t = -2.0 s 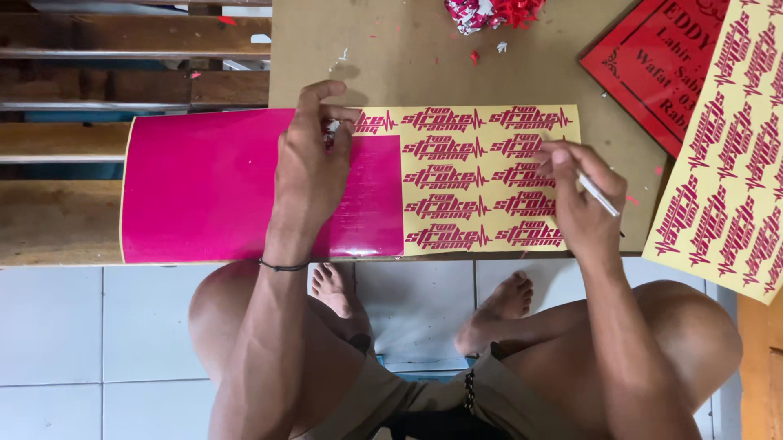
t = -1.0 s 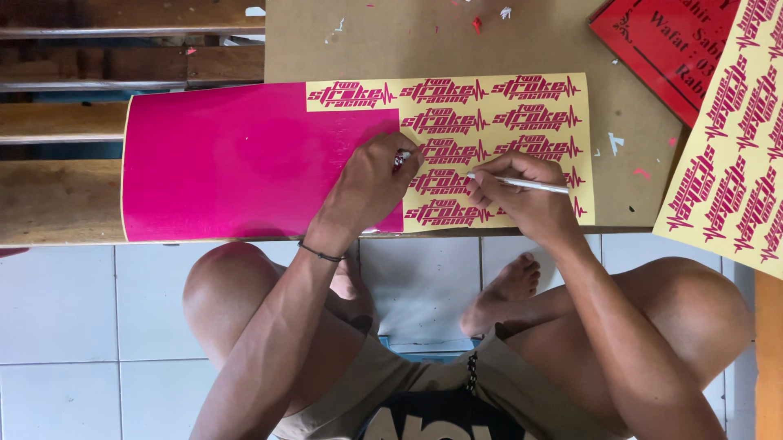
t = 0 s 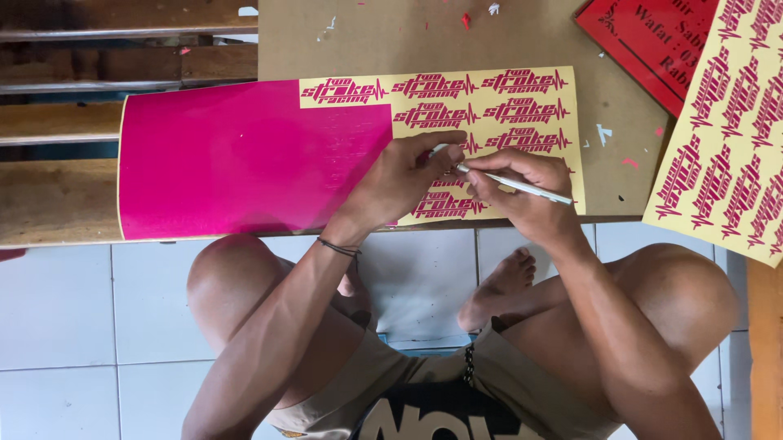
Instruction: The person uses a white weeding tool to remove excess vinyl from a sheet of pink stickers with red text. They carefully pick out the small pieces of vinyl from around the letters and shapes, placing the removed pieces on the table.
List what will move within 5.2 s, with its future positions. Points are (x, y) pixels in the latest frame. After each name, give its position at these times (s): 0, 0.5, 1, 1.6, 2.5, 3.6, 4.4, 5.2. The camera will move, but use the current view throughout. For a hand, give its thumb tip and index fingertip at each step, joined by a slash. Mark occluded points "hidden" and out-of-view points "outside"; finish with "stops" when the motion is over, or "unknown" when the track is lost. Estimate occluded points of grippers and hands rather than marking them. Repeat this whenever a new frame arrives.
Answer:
white weeding tool: (515, 185) (634, 181) (630, 212) outside (574, 252) (578, 235) (558, 198) (566, 196)
pink vinyl sticker sheet on yellow backing: (350, 154) (350, 154) (336, 174) (425, 167) (441, 163) stops
small wad of vinyl scraps: (434, 153) hidden hidden (356, 194) outside hidden hidden hidden
left hand: (456, 153)/(471, 139) (331, 140)/(373, 115) (337, 208)/(304, 154) (366, 201)/(378, 161) outside (438, 215)/(450, 202) (455, 224)/(467, 200) (470, 216)/(481, 210)
right hand: (477, 179)/(471, 167) (599, 159)/(603, 148) (591, 200)/(604, 180) (766, 167)/outside (540, 235)/(522, 219) (536, 222)/(531, 195) (511, 210)/(505, 208) (521, 205)/(511, 210)

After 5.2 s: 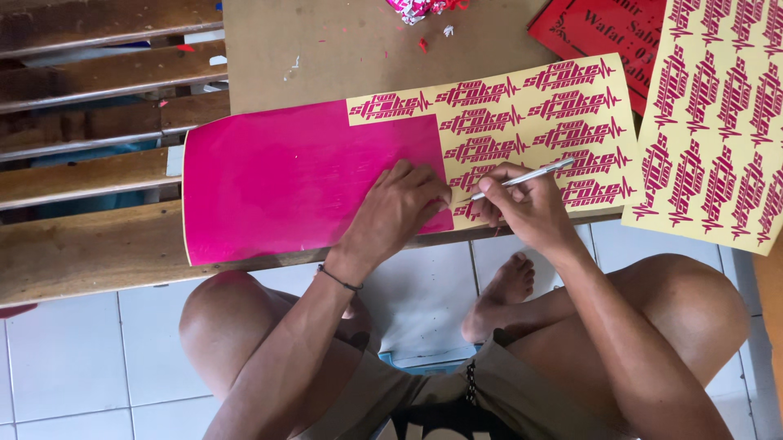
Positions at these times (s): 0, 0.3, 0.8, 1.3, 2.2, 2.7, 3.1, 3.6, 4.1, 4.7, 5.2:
white weeding tool: (521, 178) (518, 180) (514, 181) (515, 181) (479, 194) stops
crumpled strips of pink and white vinyl: hidden (439, 215) (429, 215) (418, 217) (399, 217) (387, 219) (384, 223) (368, 205) (358, 204) (353, 192) (333, 201)
left hand: (438, 208)/(447, 201) (431, 215)/(438, 214) (440, 219)/(424, 212) (413, 215)/(417, 202) (390, 208)/(394, 202) (376, 205)/(388, 211) (393, 203)/(381, 208) (385, 215)/(375, 187) (376, 201)/(373, 194) (362, 184)/(356, 192) (356, 216)/(343, 206)
right hand: (481, 191)/(475, 199) (477, 193)/(471, 201) (472, 194)/(469, 201) (474, 193)/(468, 201) (440, 202)/(433, 199) stops

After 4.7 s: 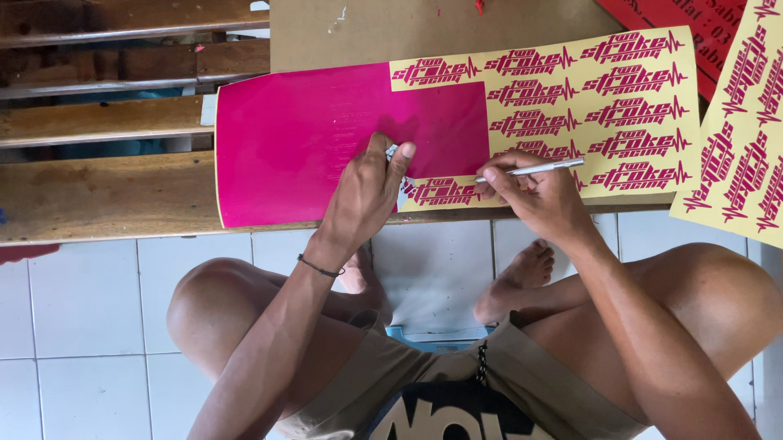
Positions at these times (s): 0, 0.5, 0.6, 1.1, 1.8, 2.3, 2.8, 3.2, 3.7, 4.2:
white weeding tool: (530, 170) (529, 170) (529, 169) (578, 147) (563, 141) (565, 140) (581, 138) stops
crumpled strips of pink and white vinyl: (395, 161) (375, 169) (376, 172) (392, 188) hidden hidden hidden (479, 155) (459, 150) (457, 152)
left hand: (406, 153)/(396, 162) (397, 186)/(384, 175) (399, 189)/(383, 183) (410, 157)/(421, 161) (470, 148)/(482, 133) (482, 154)/(487, 145) (482, 149)/(484, 148) (471, 158)/(475, 151) (468, 158)/(471, 140) (452, 143)/(464, 140)
right hand: (485, 179)/(477, 179) (485, 178)/(478, 179) (484, 179)/(477, 179) (530, 144)/(520, 140) (521, 144)/(513, 142) (523, 146)/(514, 146) (536, 140)/(526, 144) stops

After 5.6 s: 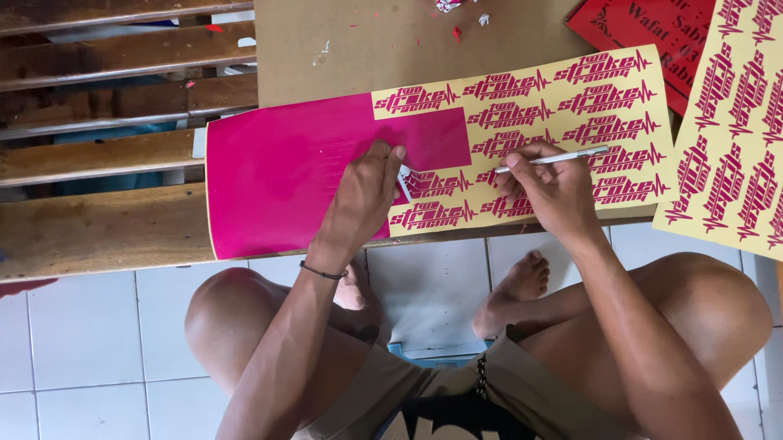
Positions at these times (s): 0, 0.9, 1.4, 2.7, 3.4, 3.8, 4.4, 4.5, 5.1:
white weeding tool: (552, 159) (473, 206) (477, 201) (483, 198) (507, 175) (541, 145) (535, 136) (537, 137) (543, 138)
crumpled strips of pink and white vinyl: (404, 178) (392, 175) (387, 179) (369, 176) (371, 162) (378, 162) hidden hidden hidden
left hand: (399, 154)/(399, 173) (409, 188)/(400, 170) (402, 190)/(412, 171) (385, 188)/(383, 178) (378, 150)/(390, 153) (405, 129)/(422, 143) (449, 150)/(451, 131) (451, 152)/(453, 133) (459, 147)/(461, 141)
right hand: (510, 165)/(503, 167) (434, 201)/(418, 186) (442, 196)/(425, 179) (446, 192)/(432, 178) (473, 177)/(452, 164) (495, 146)/(488, 143) (495, 141)/(487, 139) stops

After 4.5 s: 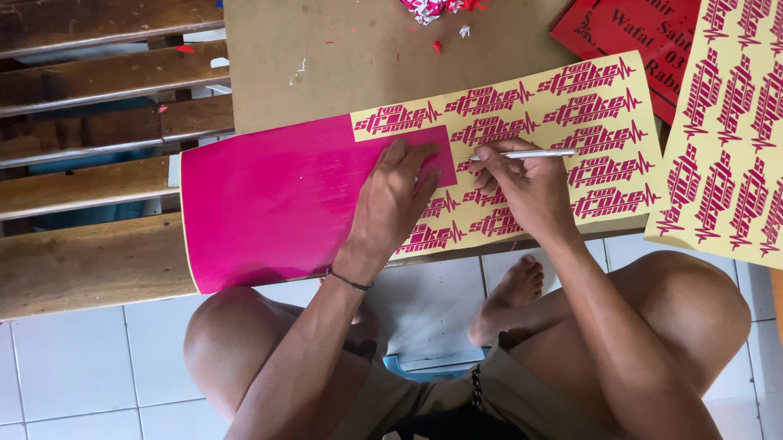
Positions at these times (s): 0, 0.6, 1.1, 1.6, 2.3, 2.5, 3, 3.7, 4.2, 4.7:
white weeding tool: (524, 154) (529, 156) (537, 155) (538, 155) (540, 156) (540, 155) (540, 156) (536, 157) (534, 160) (449, 230)
crumpled strips of pink and white vinyl: hidden hidden hidden (420, 173) (406, 167) (401, 168) (398, 172) (373, 166) (359, 171) (358, 174)
left hand: (435, 171)/(437, 151) (444, 165)/(445, 159) (440, 164)/(445, 161) (443, 169)/(437, 164) (409, 178)/(420, 161) (405, 179)/(419, 159) (390, 175)/(409, 165) (393, 173)/(383, 151) (373, 171)/(372, 168) (363, 177)/(365, 167)
right hand: (482, 157)/(474, 155) (486, 158)/(477, 159) (493, 154)/(482, 157) (494, 155)/(483, 159) (496, 158)/(486, 160) (496, 158)/(485, 162) (496, 159)/(486, 161) (494, 161)/(483, 162) (494, 163)/(483, 161) (422, 224)/(398, 206)

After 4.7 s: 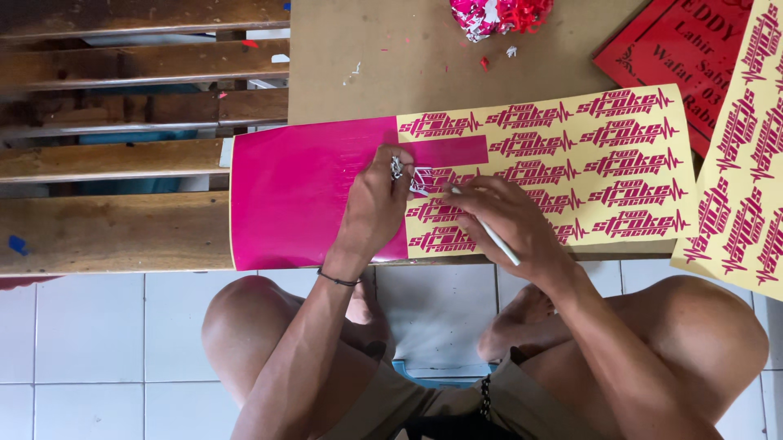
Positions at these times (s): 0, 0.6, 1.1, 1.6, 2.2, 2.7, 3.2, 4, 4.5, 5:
white weeding tool: (486, 226) (471, 213) (483, 204) (485, 203) (484, 204) (485, 204) (494, 205) (506, 222) (564, 204) (549, 170)
crumpled strips of pink and white vinyl: (401, 170) (396, 168) (390, 169) (393, 170) (397, 172) (378, 162) (385, 166) outside hidden hidden
left hand: (406, 173)/(409, 164) (393, 173)/(407, 160) (407, 151)/(410, 158) (413, 177)/(411, 161) (393, 145)/(393, 164) (406, 160)/(389, 172) (367, 130)/(411, 132) outside (469, 66)/(479, 31) (453, 199)/(447, 151)
right hand: (460, 219)/(440, 200) (448, 207)/(435, 185) (461, 196)/(447, 170) (462, 196)/(450, 170) (460, 198)/(449, 170) (461, 198)/(448, 170) (468, 199)/(455, 167) (480, 214)/(471, 177) (543, 177)/(528, 143) (514, 170)/(507, 165)

